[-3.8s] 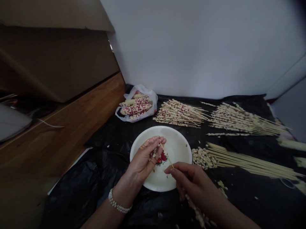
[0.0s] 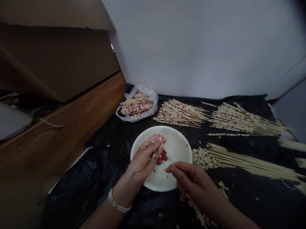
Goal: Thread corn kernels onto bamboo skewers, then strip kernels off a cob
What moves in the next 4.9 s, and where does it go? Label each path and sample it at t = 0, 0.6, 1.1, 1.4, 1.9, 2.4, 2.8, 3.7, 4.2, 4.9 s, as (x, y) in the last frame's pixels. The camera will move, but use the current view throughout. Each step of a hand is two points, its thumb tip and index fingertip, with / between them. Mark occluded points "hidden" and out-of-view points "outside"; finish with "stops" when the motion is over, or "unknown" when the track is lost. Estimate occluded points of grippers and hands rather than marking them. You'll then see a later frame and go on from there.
handful of corn kernels: (154, 151) (154, 149) (157, 155) (162, 163) (155, 151) (154, 150) (154, 150) (154, 154) (156, 154) (157, 156)
left hand: (160, 143)/(157, 134) (161, 142)/(157, 135) (162, 140)/(164, 140) (168, 148)/(172, 149) (163, 148)/(162, 138) (161, 142)/(162, 136) (163, 143)/(163, 136) (160, 141)/(162, 137) (157, 138)/(164, 138) (163, 143)/(164, 143)

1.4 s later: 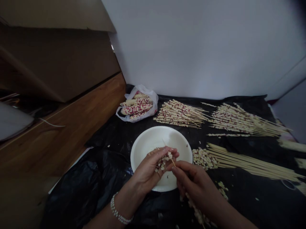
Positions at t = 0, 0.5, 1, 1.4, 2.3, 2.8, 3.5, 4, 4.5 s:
handful of corn kernels: (162, 163) (155, 151) (154, 150) (154, 150) (154, 154) (156, 154) (157, 156) (158, 154) (156, 151)
left hand: (168, 148)/(172, 149) (163, 148)/(162, 138) (161, 142)/(162, 136) (163, 143)/(163, 136) (160, 141)/(162, 137) (157, 138)/(164, 138) (163, 143)/(164, 143) (163, 148)/(168, 140) (162, 144)/(164, 137)

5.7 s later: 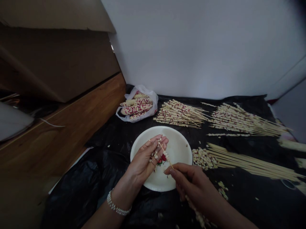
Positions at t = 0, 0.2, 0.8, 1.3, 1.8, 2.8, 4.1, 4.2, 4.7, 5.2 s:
bamboo skewer with corn kernels: (173, 168) (172, 168) (172, 168) (172, 168) (173, 168) (171, 160) (176, 151) (177, 149) (187, 155) (195, 154)
handful of corn kernels: (155, 151) (155, 152) (155, 151) (155, 152) (155, 155) (139, 138) (144, 144) (144, 144) (162, 150) (161, 149)
left hand: (159, 141)/(160, 135) (158, 142)/(159, 135) (158, 141)/(158, 135) (158, 142)/(158, 134) (160, 140)/(162, 138) (139, 128)/(141, 123) unknown
right hand: (169, 170)/(174, 189) (168, 171)/(174, 189) (168, 170)/(176, 190) (168, 170)/(173, 188) (170, 170)/(173, 187) (172, 169)/(173, 185) (189, 161)/(182, 163) (190, 159)/(186, 155) (186, 157)/(175, 143) (187, 152)/(181, 142)

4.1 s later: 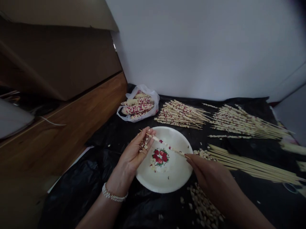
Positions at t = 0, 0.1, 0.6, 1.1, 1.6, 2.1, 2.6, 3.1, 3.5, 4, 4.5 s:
bamboo skewer with corn kernels: (178, 152) (180, 150) (189, 156) (198, 156) (199, 160) (199, 166) (201, 167) (201, 169) (202, 170) (202, 170) (198, 171)
handful of corn kernels: (145, 144) (146, 144) (164, 151) (163, 149) (159, 149) (161, 148) (162, 152) (159, 152) (159, 153) (159, 153) (159, 156)
right hand: (191, 163)/(184, 165) (192, 160)/(188, 156) (188, 159)/(178, 144) (189, 153)/(183, 143) (189, 156)/(188, 145) (188, 161)/(185, 149) (188, 163)/(185, 152) (188, 163)/(184, 152) stops

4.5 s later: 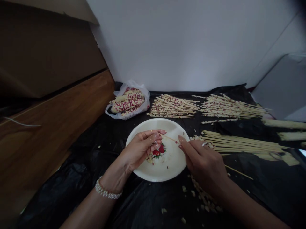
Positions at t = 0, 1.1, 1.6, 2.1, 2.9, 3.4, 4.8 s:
handful of corn kernels: (154, 142) (152, 138) (152, 136) (152, 139) (150, 141) (150, 138) (155, 142)
left hand: (162, 135)/(165, 132) (157, 134)/(158, 126) (159, 135)/(158, 127) (157, 131)/(157, 126) (154, 133)/(154, 126) (155, 133)/(154, 125) (157, 137)/(163, 132)

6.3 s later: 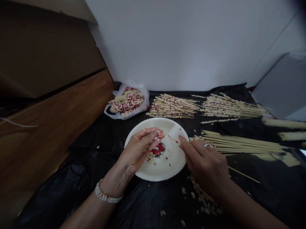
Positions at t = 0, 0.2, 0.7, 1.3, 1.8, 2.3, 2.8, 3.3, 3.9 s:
left hand: (157, 133)/(158, 130) (156, 133)/(158, 129) (156, 134)/(156, 130) (158, 135)/(156, 129) (158, 139)/(159, 127) (157, 135)/(158, 128) (157, 135)/(159, 128) (157, 137)/(158, 127) (157, 134)/(158, 127)

